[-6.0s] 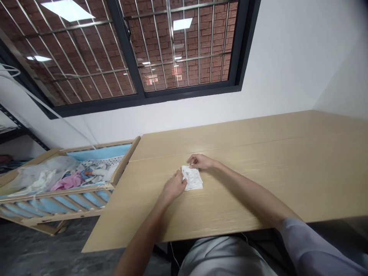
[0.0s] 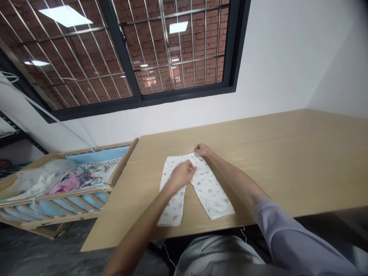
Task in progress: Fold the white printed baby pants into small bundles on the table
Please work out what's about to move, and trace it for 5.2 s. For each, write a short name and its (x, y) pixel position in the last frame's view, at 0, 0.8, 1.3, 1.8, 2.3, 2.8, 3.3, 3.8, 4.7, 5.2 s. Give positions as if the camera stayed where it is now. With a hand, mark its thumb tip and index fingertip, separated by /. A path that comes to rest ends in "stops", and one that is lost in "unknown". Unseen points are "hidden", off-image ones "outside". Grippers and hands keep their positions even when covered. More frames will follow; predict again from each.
white printed baby pants: (185, 170) (186, 170) (175, 187) (172, 195) (171, 179) (171, 198) (171, 194) (171, 190) (177, 184) (178, 177)
left hand: (196, 168)/(193, 170) (225, 205)/(225, 209) (169, 209)/(171, 220) (155, 218)/(155, 236) (166, 237)/(164, 219) (172, 244)/(173, 224) (171, 243)/(173, 224) (163, 234)/(166, 220) (163, 172)/(163, 170) (166, 164)/(168, 162)

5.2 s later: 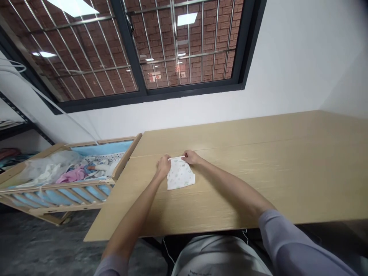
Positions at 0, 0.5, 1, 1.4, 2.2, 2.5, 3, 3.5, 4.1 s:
white printed baby pants: (181, 174) (180, 167) (181, 177) (180, 176) (190, 175) (191, 172) (189, 168) stops
left hand: (169, 161)/(171, 159) (189, 201)/(181, 194) (185, 201)/(180, 189) (179, 199)/(179, 190) (178, 192)/(182, 193) (178, 172)/(181, 173) (177, 163)/(179, 164) (188, 165)/(187, 158) (190, 172)/(181, 163)
right hand: (183, 158)/(184, 158) (170, 189)/(161, 179) (174, 167)/(170, 159) (178, 164)/(175, 156) (207, 187)/(204, 189) (203, 169)/(199, 171) (197, 161)/(197, 160) (190, 170)/(185, 161) (192, 173)/(194, 161)

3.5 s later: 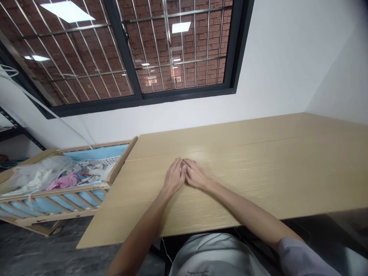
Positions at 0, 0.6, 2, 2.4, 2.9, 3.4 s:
white printed baby pants: (184, 169) (184, 170) (188, 176) (188, 177) (185, 169) (186, 176)
left hand: (184, 167)/(182, 160) (185, 174)/(177, 165) (185, 179)/(180, 171) (184, 176)/(180, 171) (205, 197)/(194, 187) (202, 197)/(193, 183)
right hand: (185, 172)/(181, 163) (188, 174)/(189, 163) (184, 167)/(185, 161) (185, 163)/(184, 159) (183, 187)/(173, 181) (185, 170)/(179, 163)

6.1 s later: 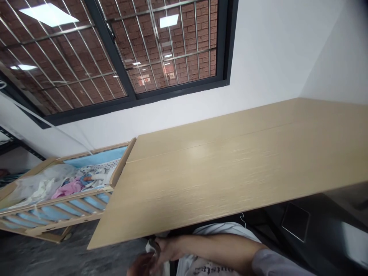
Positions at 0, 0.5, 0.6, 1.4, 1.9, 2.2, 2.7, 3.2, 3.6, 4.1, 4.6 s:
white printed baby pants: (154, 251) (133, 272) (130, 272) (179, 176) (184, 163) (188, 165) (185, 164) (183, 164) (174, 184) (172, 188) (170, 178)
right hand: outside/(148, 256) (160, 267)/(156, 265) (156, 269)/(153, 267) (193, 149)/(190, 150) (195, 148)/(191, 148) (194, 147)/(192, 146) (194, 150)/(195, 148) (187, 146)/(188, 145) (172, 148)/(172, 149) (165, 152)/(166, 150) (160, 206)/(149, 195)

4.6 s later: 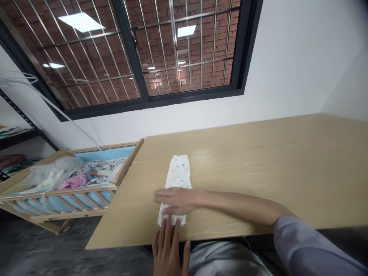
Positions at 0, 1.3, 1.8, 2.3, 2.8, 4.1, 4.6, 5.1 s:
white printed baby pants: (177, 182) (178, 186) (192, 203) (189, 178) (190, 178) (186, 176) (193, 181) (192, 172)
left hand: (181, 239)/(179, 220) (168, 229)/(171, 218) (184, 250)/(194, 245) (177, 163)/(179, 162) (185, 175)/(181, 170) (179, 197)/(182, 195) (184, 198)/(187, 199) (180, 166)/(182, 167)
right hand: (164, 212)/(154, 198) (186, 220)/(177, 210) (216, 237)/(205, 235) (192, 162)/(191, 159) (188, 162)/(186, 154) (195, 187)/(192, 180) (211, 192)/(209, 193) (199, 162)/(198, 162)

